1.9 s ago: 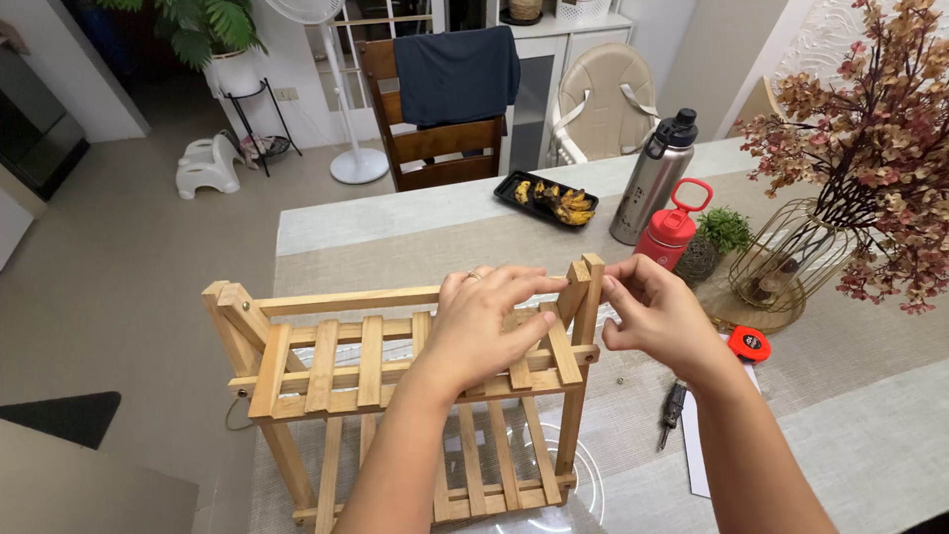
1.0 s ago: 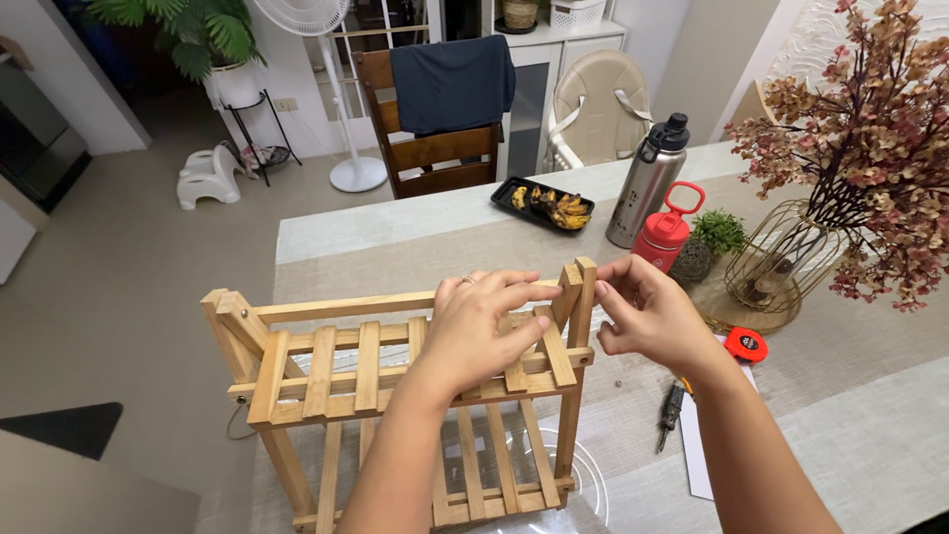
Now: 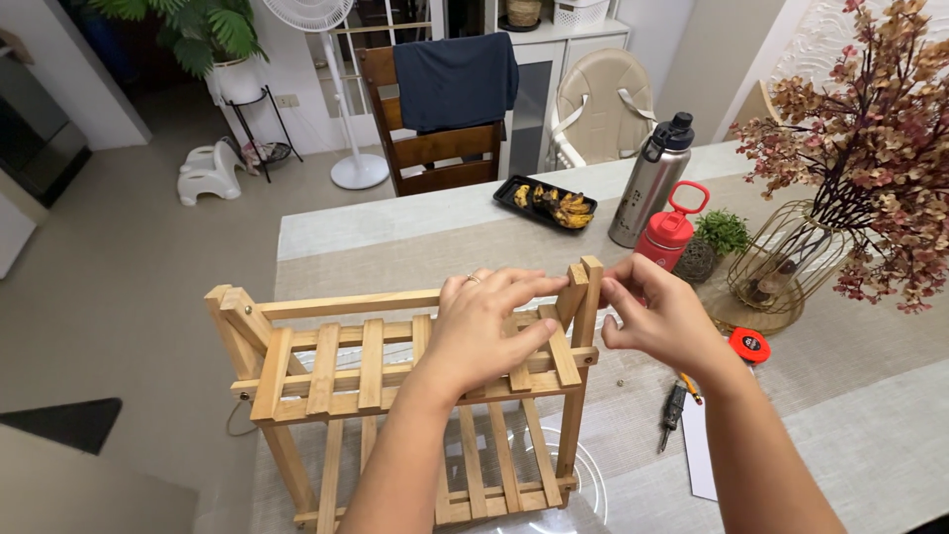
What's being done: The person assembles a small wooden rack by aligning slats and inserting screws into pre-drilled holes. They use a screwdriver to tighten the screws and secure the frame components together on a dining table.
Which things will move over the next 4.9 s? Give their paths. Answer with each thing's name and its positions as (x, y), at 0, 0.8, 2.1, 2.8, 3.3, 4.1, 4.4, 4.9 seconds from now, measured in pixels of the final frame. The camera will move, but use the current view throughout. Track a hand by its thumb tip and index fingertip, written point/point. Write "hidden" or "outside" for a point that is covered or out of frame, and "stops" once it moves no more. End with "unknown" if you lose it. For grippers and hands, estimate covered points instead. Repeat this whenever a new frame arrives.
left hand: (553, 330)/(562, 287) (553, 330)/(561, 285) (550, 325)/(559, 285) (549, 331)/(565, 300) (548, 324)/(561, 295) (558, 288)/(556, 285) stops

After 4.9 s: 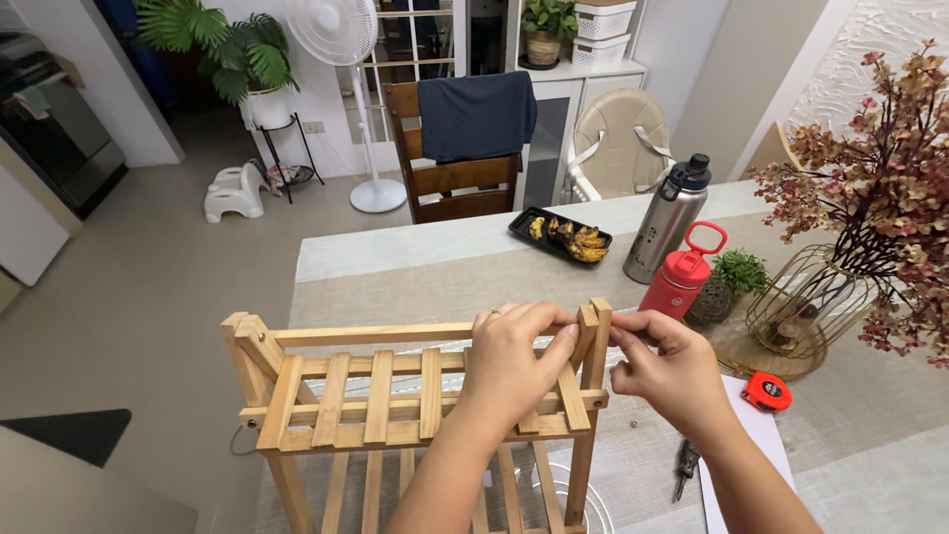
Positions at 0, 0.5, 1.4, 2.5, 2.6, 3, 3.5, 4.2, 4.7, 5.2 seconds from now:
wooden slatted rack: (426, 415) (430, 425) (430, 421) (434, 425) (434, 427) (436, 430) (436, 427) (435, 419) (434, 419) (466, 435)
left hand: (574, 332)/(570, 329) (576, 333)/(574, 327) (579, 328)/(576, 324) (581, 334)/(575, 332) (582, 336)/(577, 331) (586, 345)/(583, 333) (588, 344)/(586, 334) (582, 339)/(581, 330) (580, 339)/(579, 329) (347, 328)/(340, 310)
right hand: (616, 340)/(608, 327) (617, 331)/(610, 330) (620, 319)/(619, 328) (623, 332)/(615, 322) (622, 330)/(614, 321) (623, 332)/(615, 321) (627, 323)/(619, 320) (641, 440)/(648, 436) (634, 403)/(630, 394) (617, 364)/(653, 295)

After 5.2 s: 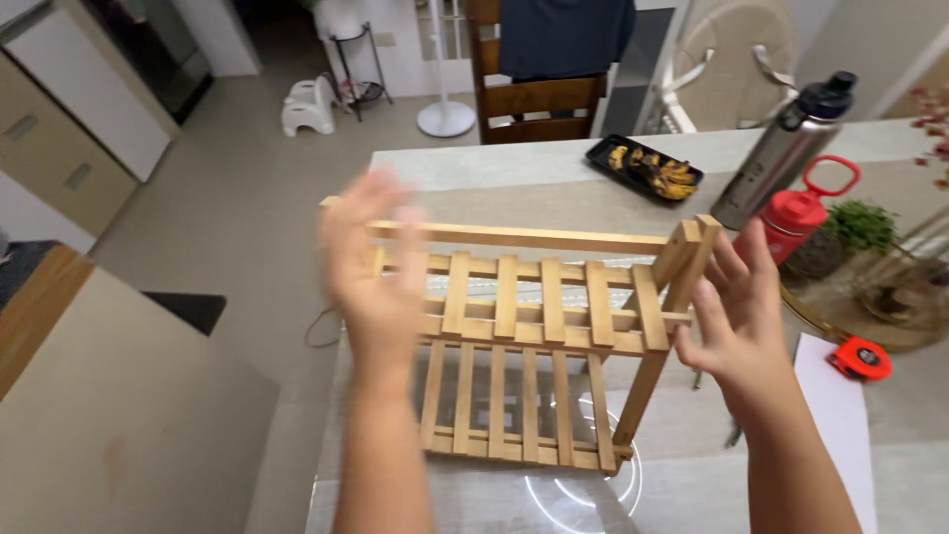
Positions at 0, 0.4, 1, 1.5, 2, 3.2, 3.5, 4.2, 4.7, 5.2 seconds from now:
wooden slatted rack: (522, 341) (505, 330) (545, 318) (542, 316) (547, 315) (548, 325) (548, 310) (552, 316) (554, 328) (545, 326)
left hand: (411, 224)/(405, 203) (312, 275)/(350, 265) (387, 323)/(413, 297) (379, 331)/(405, 307) (362, 356)/(383, 316) (372, 274)/(368, 257) (367, 281)/(367, 273) (375, 282)/(360, 266) (376, 281)/(368, 272) (368, 265)/(374, 252)
right hand: (693, 294)/(751, 223) (670, 332)/(688, 285) (711, 253)/(715, 219) (762, 259)/(737, 242) (746, 338)/(721, 310) (406, 266)/(380, 235) stops

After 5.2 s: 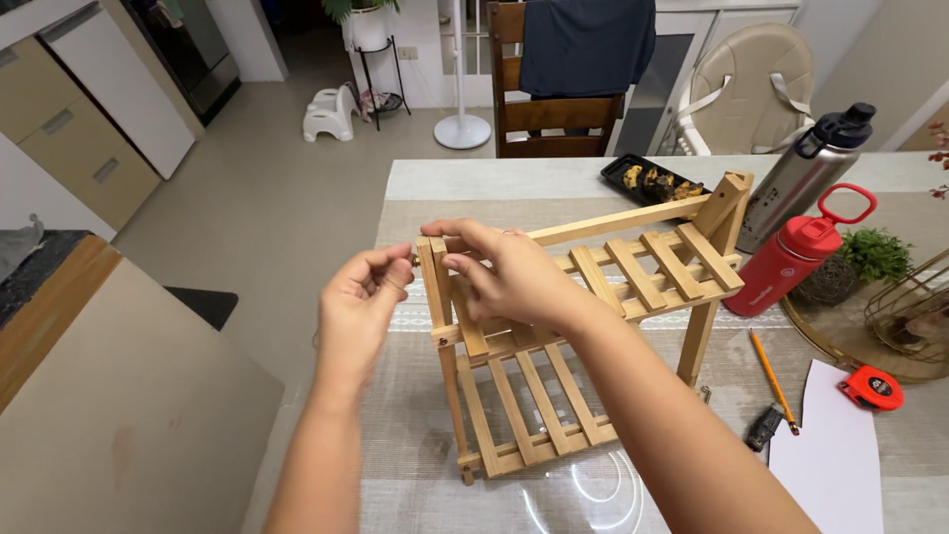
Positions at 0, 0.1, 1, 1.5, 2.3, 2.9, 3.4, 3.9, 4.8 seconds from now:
right hand: (450, 263)/(425, 232) (444, 261)/(421, 228) (453, 278)/(458, 258) (447, 277)/(452, 258) stops

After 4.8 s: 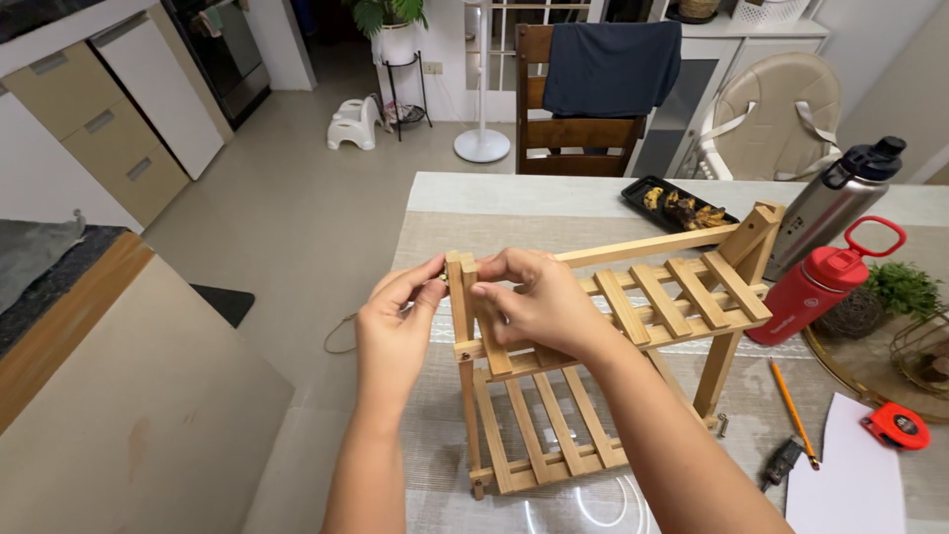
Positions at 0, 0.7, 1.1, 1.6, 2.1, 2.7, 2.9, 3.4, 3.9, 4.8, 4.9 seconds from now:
left hand: (441, 277)/(441, 254) (435, 276)/(435, 276) (440, 283)/(439, 266) (439, 282)/(437, 262) (439, 278)/(437, 264) (437, 282)/(438, 265) (439, 284)/(439, 270) (438, 284)/(440, 271) (438, 281)/(438, 267) (443, 294)/(441, 281) (442, 293)/(442, 281)

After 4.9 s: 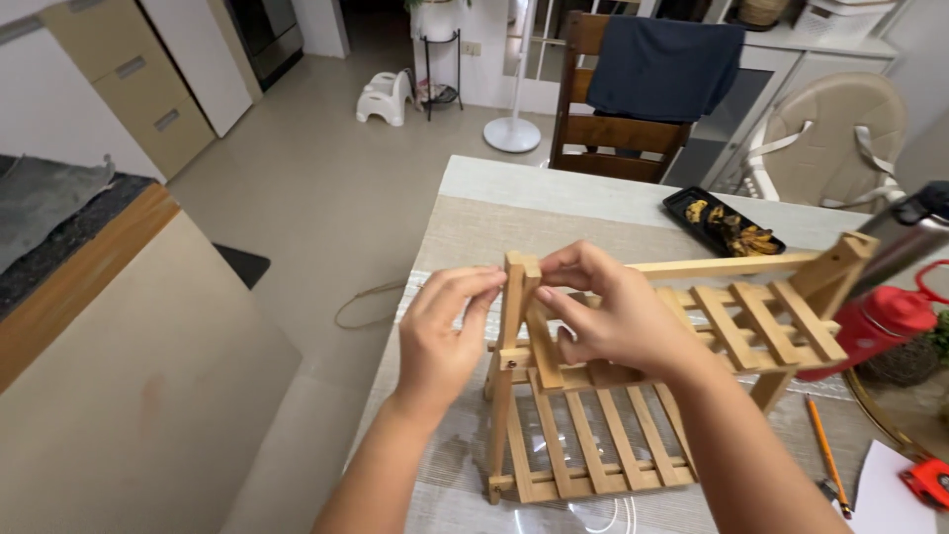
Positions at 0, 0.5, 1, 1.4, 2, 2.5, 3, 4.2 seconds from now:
wooden slatted rack: (645, 368) (629, 340) (626, 338) (637, 344) (659, 358) (659, 363) (659, 362) (560, 345)
left hand: (494, 290)/(497, 277) (496, 274)/(491, 250) (487, 274)/(487, 262) (484, 282)/(491, 275) (501, 277)/(497, 263) (502, 270)/(494, 266) (504, 278)/(503, 262) (498, 327)/(512, 306)
right hand: (542, 297)/(543, 275) (549, 291)/(547, 282) (547, 290)/(545, 277) (537, 290)/(535, 283) (533, 291)/(537, 283) (535, 292)/(536, 278) (538, 290)/(539, 278) (608, 254)/(608, 258)

